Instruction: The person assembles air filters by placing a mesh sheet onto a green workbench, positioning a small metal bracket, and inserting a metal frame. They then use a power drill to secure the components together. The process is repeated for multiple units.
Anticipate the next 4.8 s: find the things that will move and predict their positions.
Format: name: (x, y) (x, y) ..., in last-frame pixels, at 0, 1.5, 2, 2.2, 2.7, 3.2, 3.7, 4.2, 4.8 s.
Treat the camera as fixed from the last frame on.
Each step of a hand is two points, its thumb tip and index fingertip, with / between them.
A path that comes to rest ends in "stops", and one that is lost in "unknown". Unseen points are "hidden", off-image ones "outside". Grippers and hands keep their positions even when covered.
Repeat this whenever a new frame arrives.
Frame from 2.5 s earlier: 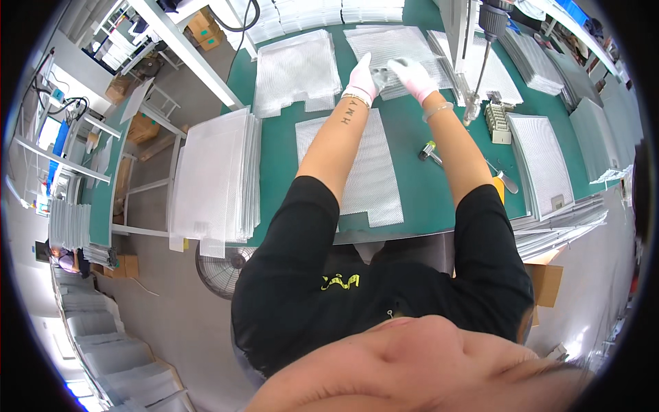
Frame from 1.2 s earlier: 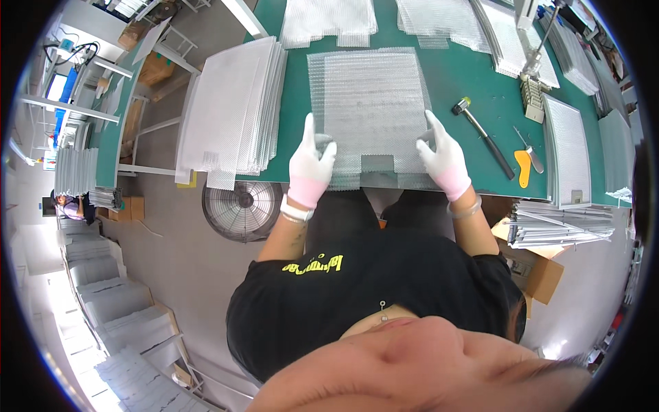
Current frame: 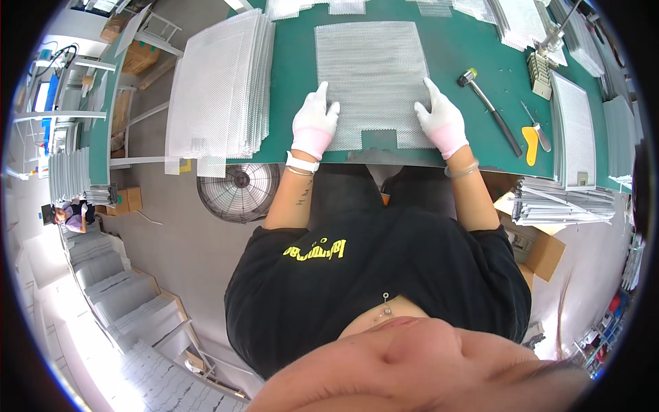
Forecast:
notched metal mesh sheet: hidden outside outside outside (353, 57) (373, 78) (374, 84) (378, 88) (378, 88)
left hand: (337, 104)/(323, 83) (337, 113)/(320, 85) (342, 125)/(327, 97) (340, 131)/(326, 103) (294, 103)/(296, 78) (344, 107)/(308, 75) (345, 108)/(319, 78) (339, 109)/(331, 81) (337, 103)/(313, 68)
right hand: (418, 104)/(427, 78) outside outside outside (441, 114)/(433, 90) (429, 124)/(434, 98) (423, 125)/(428, 104) (472, 54)/(477, 47) (525, 15)/(547, 24)

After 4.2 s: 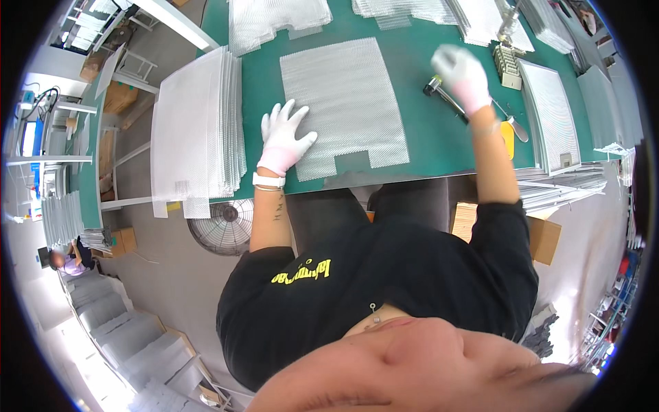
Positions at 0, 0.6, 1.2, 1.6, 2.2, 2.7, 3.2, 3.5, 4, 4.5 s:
notched metal mesh sheet: (492, 21) (489, 8) (463, 32) (419, 5) (340, 99) (345, 112) (346, 114) (347, 112) (352, 129) (352, 129)
small gray latch bracket: hidden hidden hidden hidden hidden hidden hidden hidden (501, 71) (371, 202)
left hand: (313, 136)/(301, 108) (308, 131)/(280, 100) (414, 76)/(417, 57) (424, 15)/(428, 5) (319, 151)/(280, 122) (323, 149)/(298, 120) (326, 149)/(301, 121) (319, 149)/(308, 110) (358, 217)/(359, 206) (344, 192)/(353, 192)
right hand: (437, 60)/(441, 52) (487, 9)/(511, 14) (439, 67)/(484, 54) (460, 90)/(491, 73) (409, 140)/(420, 101) (402, 142)/(406, 119) (399, 144)/(402, 125) (486, 83)/(482, 69) (501, 83)/(504, 76) (376, 202)/(368, 196)

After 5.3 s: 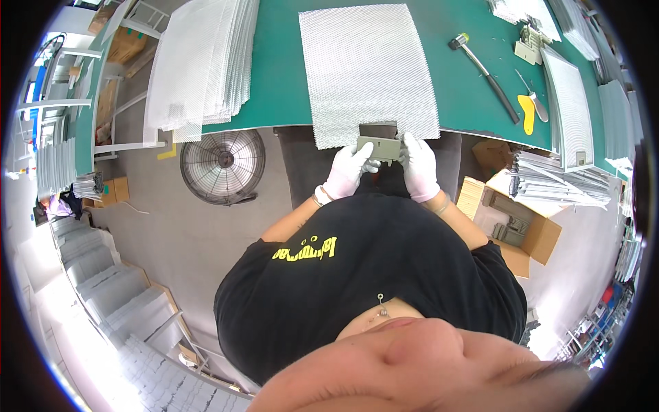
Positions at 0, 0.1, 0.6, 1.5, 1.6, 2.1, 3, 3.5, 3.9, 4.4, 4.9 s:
notched metal mesh sheet: (369, 74) (368, 74) (369, 72) (387, 103) (388, 104) (385, 105) (385, 106) (394, 67) stops
small gray latch bracket: (379, 149) (379, 149) (380, 142) (419, 164) (419, 166) (415, 169) (414, 167) (403, 124) stops
folding metal frame strip: hidden hidden hidden hidden hidden hidden hidden hidden (570, 179) (566, 178) (465, 171)
left hand: (368, 144)/(377, 148) (368, 144)/(376, 148) (375, 174)/(381, 169) (419, 147)/(427, 116) (419, 150)/(426, 117) (419, 152)/(425, 117) (417, 152)/(425, 116) (403, 112)/(420, 84) (406, 205)/(420, 194) (393, 189)/(398, 178) (461, 170)/(468, 158)
right hand: (408, 135)/(399, 142) (407, 135)/(398, 141) (386, 144)/(375, 150) (426, 153)/(421, 147) (428, 153)/(423, 148) (429, 153)/(427, 146) (428, 151)/(418, 147) (466, 161)/(467, 152) (540, 167)/(546, 151) (533, 153)/(537, 148) (410, 196)/(408, 182)

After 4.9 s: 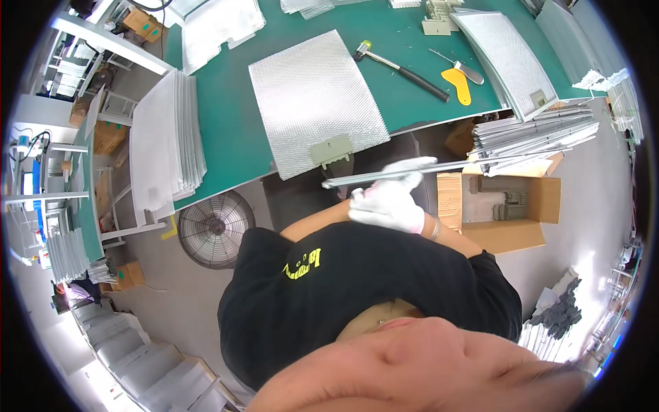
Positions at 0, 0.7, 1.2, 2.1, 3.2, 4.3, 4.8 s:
notched metal mesh sheet: (316, 103) (316, 103) (316, 103) (297, 72) (304, 74) (279, 56) (196, 49)
small gray latch bracket: (331, 150) (331, 150) (331, 150) (301, 112) (313, 111) (318, 135) (250, 151)
folding metal frame strip: (412, 171) (361, 245) (361, 242) (350, 239) (362, 236) (335, 253) (299, 227)
left hand: (407, 172)/(414, 157) (280, 197)/(301, 210) (348, 181)/(347, 166) (346, 91)/(360, 89) (311, 135)/(311, 119) (243, 180)/(226, 153) (177, 212)/(171, 188)
right hand: (366, 213)/(358, 201) (511, 80)/(495, 75) (383, 101)/(374, 106) (374, 134)/(371, 112) (353, 93)/(353, 95) (393, 100)/(384, 83) (340, 86)/(335, 56)

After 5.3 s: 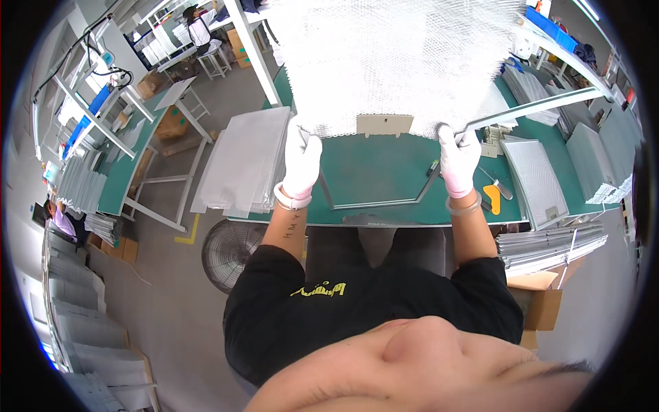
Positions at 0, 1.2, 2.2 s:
notched metal mesh sheet: (389, 51) (379, 108) (396, 108)
small gray latch bracket: (385, 125) (379, 176) (380, 174)
left hand: (313, 132)/(311, 119) (326, 159)/(324, 152) (320, 137)/(318, 128)
right hand: (440, 126)/(452, 146) (442, 145)/(446, 149) (453, 145)/(459, 152)

